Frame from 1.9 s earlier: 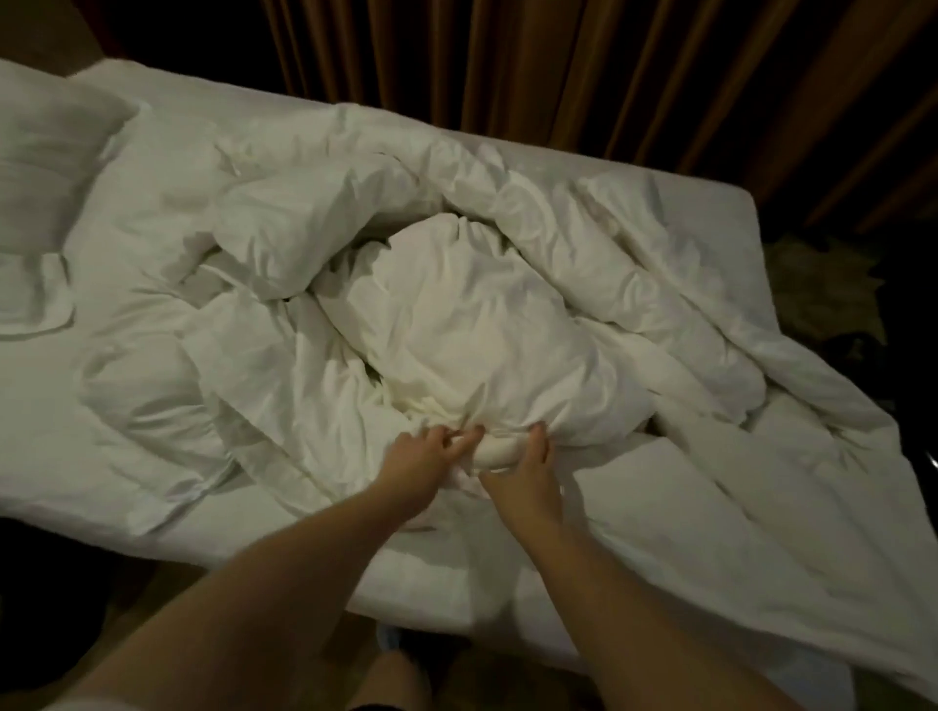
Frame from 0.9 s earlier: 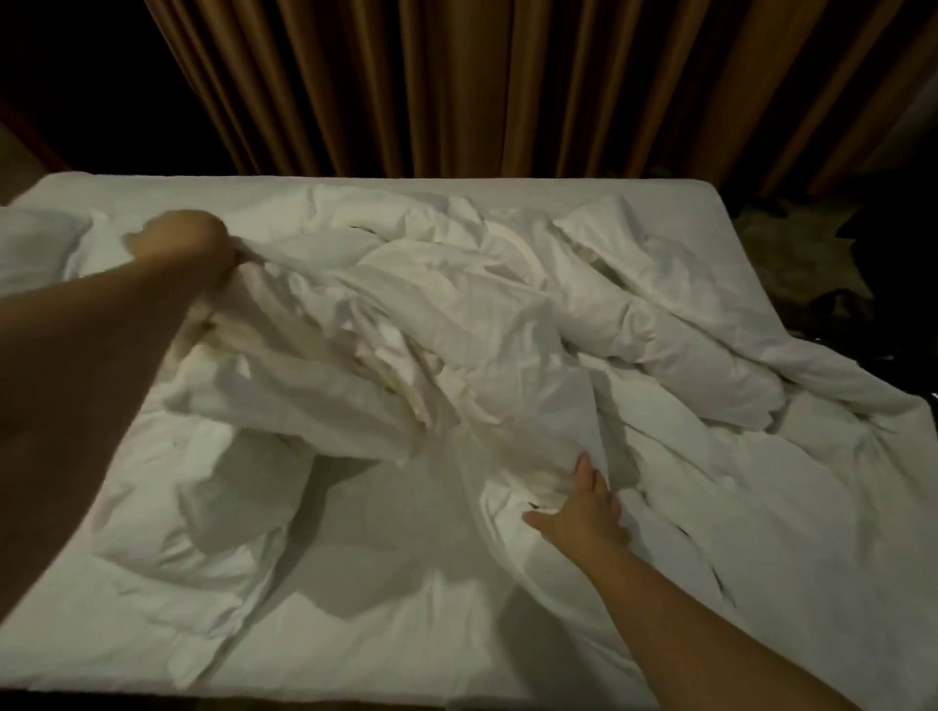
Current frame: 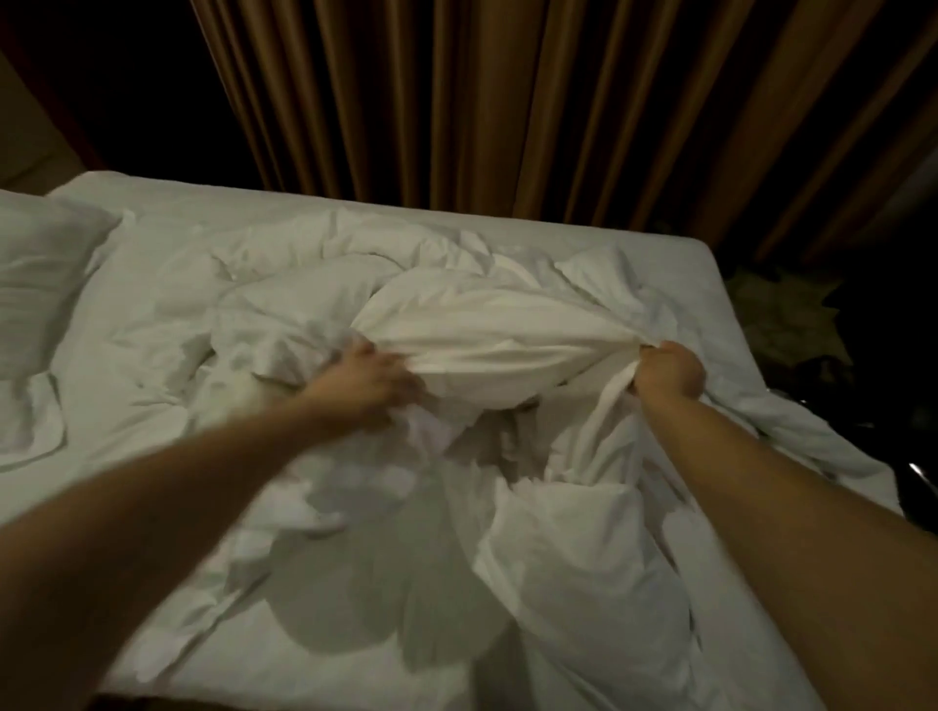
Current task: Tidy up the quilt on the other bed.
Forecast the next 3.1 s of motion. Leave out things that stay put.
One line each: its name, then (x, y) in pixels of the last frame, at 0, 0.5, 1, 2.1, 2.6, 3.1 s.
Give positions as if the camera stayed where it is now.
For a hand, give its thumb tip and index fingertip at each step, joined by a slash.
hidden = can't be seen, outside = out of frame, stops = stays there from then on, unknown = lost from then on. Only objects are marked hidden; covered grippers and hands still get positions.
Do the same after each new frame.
white quilt: (484, 410) (420, 330) (434, 352) (399, 308) (380, 412) (378, 425)
left hand: (374, 439)/(389, 423) (144, 143)/(152, 142) (295, 265)/(287, 229) (227, 200)/(154, 84) (143, 306)/(152, 312) (211, 251)/(230, 277)
right hand: (651, 346)/(645, 358) (690, 238)/(691, 253) (478, 307)/(517, 288) outside (373, 241)/(412, 271) (370, 264)/(435, 226)

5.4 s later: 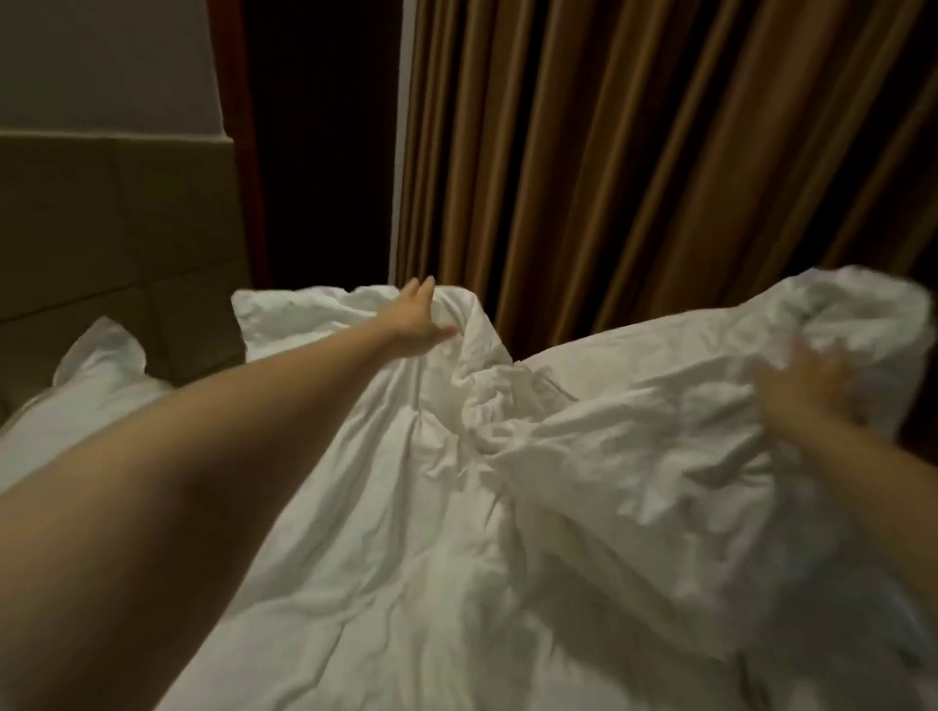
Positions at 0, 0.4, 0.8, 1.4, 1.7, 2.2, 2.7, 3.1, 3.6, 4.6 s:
white quilt: (535, 513) (525, 575) (525, 575) (525, 575) (525, 575) (525, 575) (525, 575) (525, 575) (525, 575) outside
white pillow: (88, 399) (88, 399) (88, 399) (88, 399) (88, 399) (88, 399) outside outside outside (110, 493)
left hand: (454, 318)/(423, 267) (337, 503)/(310, 440) (282, 594)/(253, 502) outside outside outside outside outside outside outside
right hand: (755, 353)/(803, 325) (515, 539)/(531, 478) (493, 625)/(510, 531) outside outside outside outside outside outside/(38, 602) outside

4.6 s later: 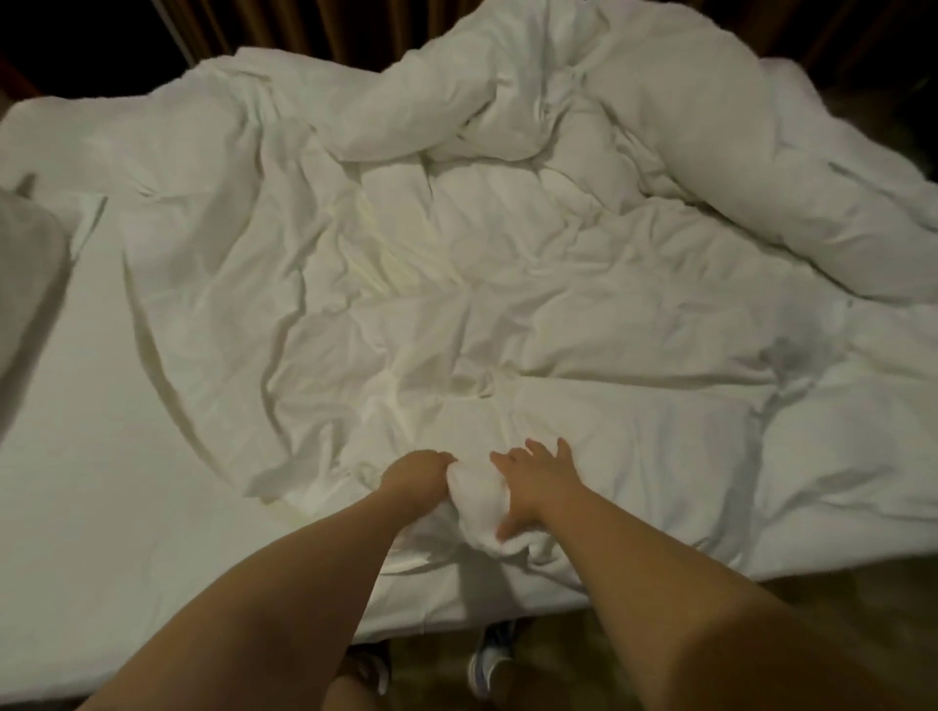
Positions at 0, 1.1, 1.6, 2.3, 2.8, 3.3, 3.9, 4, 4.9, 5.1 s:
white quilt: (535, 301) (352, 249) (385, 280) (401, 288) (451, 286) (422, 260) outside outside (426, 252) (426, 252)
left hand: (450, 468)/(454, 457) (205, 385)/(192, 365) (283, 381)/(285, 385) (163, 400)/(220, 418) (249, 433)/(341, 437) outside outside outside outside outside
right hand: (495, 519)/(495, 455) (211, 302)/(260, 273) (364, 474)/(389, 423) (240, 284)/(237, 288) (316, 110)/(271, 113) (369, 153)/(414, 151) (117, 614)/(144, 547) (84, 710)/(126, 626) outside outside

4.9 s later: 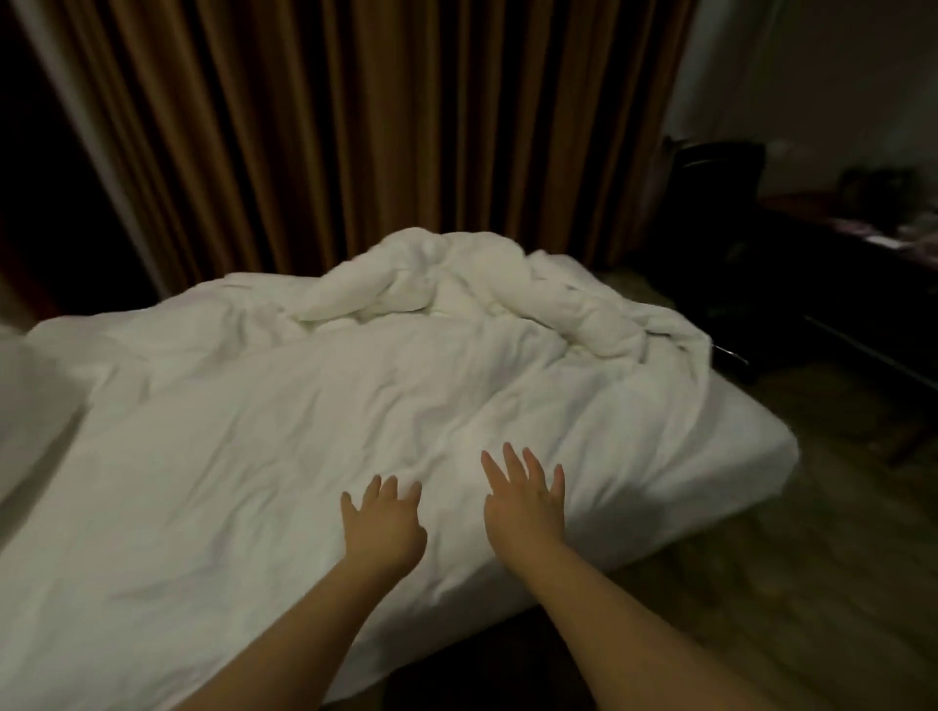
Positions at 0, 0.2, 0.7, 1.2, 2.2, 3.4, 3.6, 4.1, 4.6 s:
white quilt: (352, 418) (352, 418) (352, 418) (352, 418) (582, 306) (794, 329) (533, 385) stops
left hand: (419, 515)/(415, 468) (560, 495)/(552, 449) (713, 446)/(701, 412) (736, 351)/(724, 327) (674, 317)/(644, 318) (893, 405)/(860, 383) (870, 386)/(833, 365) (816, 320)/(790, 306) (743, 266)/(722, 256)
right hand: (491, 490)/(486, 438) (631, 482)/(625, 434) (796, 434)/(789, 403) (806, 338)/(802, 316) (681, 328)/(675, 334) (924, 388)/(904, 382) (896, 378)/(874, 367) (840, 310)/(822, 301) (754, 247)/(737, 239)

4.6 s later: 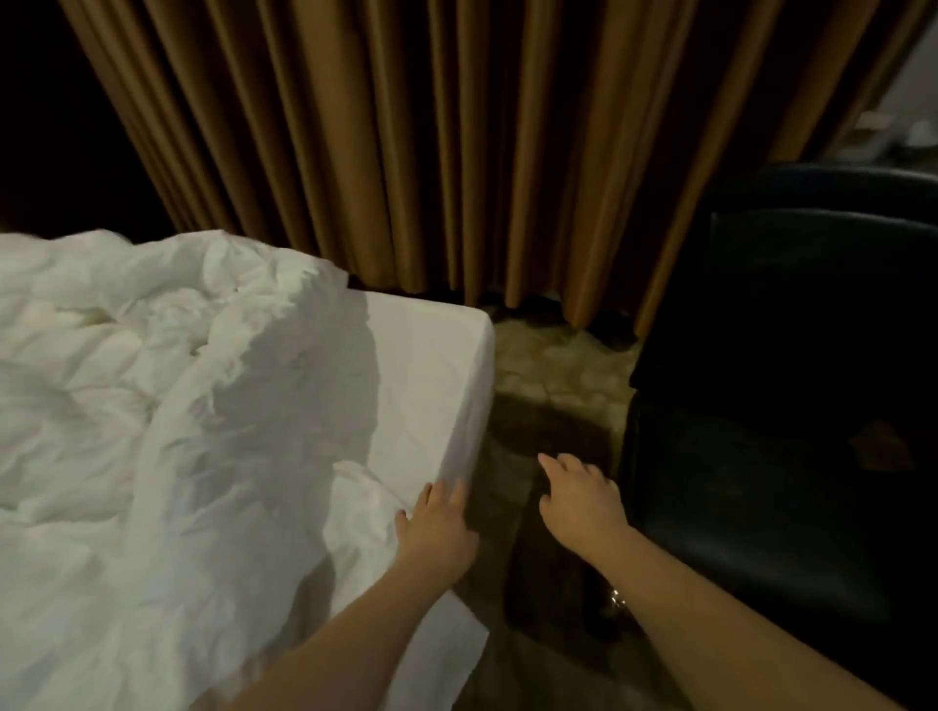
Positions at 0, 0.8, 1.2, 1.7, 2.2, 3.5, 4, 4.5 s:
white quilt: (169, 462) (169, 462) (146, 397) (120, 416) (116, 411) (136, 381) (143, 368) (179, 359)
left hand: (471, 520)/(459, 467) (272, 352)/(238, 314) (281, 299)/(284, 294) (116, 331)/(108, 337) (267, 351)/(236, 317) (258, 276)/(242, 283) (266, 214)/(274, 200) (299, 236)/(290, 230)
right hand: (544, 487)/(542, 443) (378, 338)/(365, 327) (331, 326)/(348, 323) (306, 304)/(317, 304) (260, 297)/(269, 298) (274, 264)/(275, 277) (354, 240)/(308, 255) (366, 232)/(349, 239)

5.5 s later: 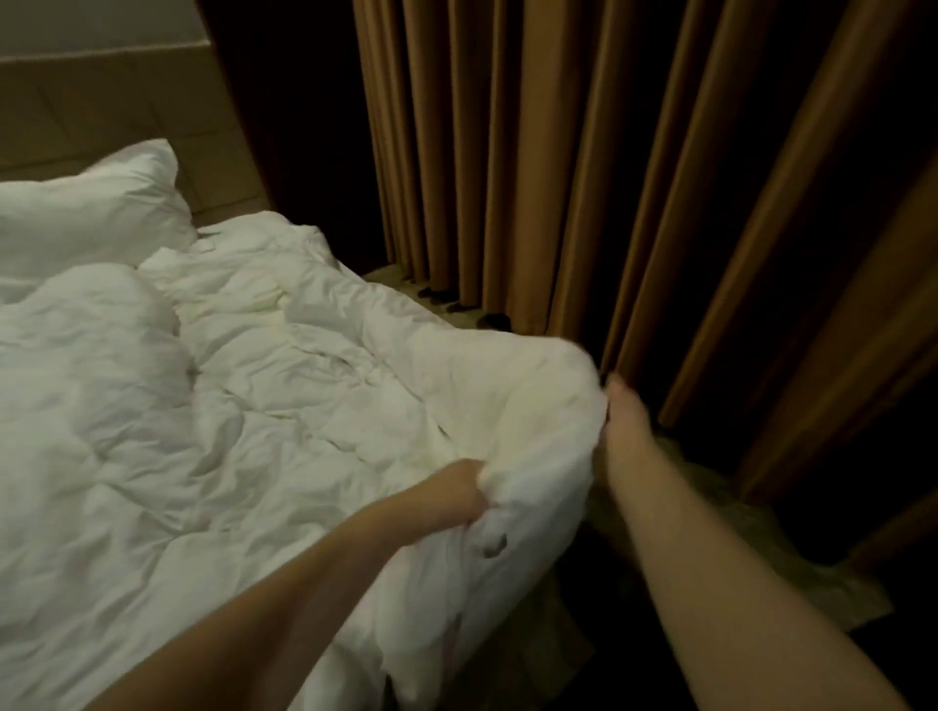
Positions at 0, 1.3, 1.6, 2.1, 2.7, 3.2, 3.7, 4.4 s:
white quilt: (278, 440) (168, 492) (242, 452) (257, 446) stops
left hand: (489, 507)/(496, 491) (150, 530)/(153, 522) (362, 449)/(364, 413) (500, 369)/(495, 346) (543, 273)/(531, 259) (511, 260)/(497, 261) (439, 216)/(425, 212) (328, 208)/(314, 209)
right hand: (591, 368)/(570, 366) (420, 564)/(449, 553) (438, 482)/(455, 471) (540, 372)/(545, 359) (576, 250)/(572, 241) (524, 228)/(508, 224) (458, 182)/(448, 177) (332, 190)/(317, 191)

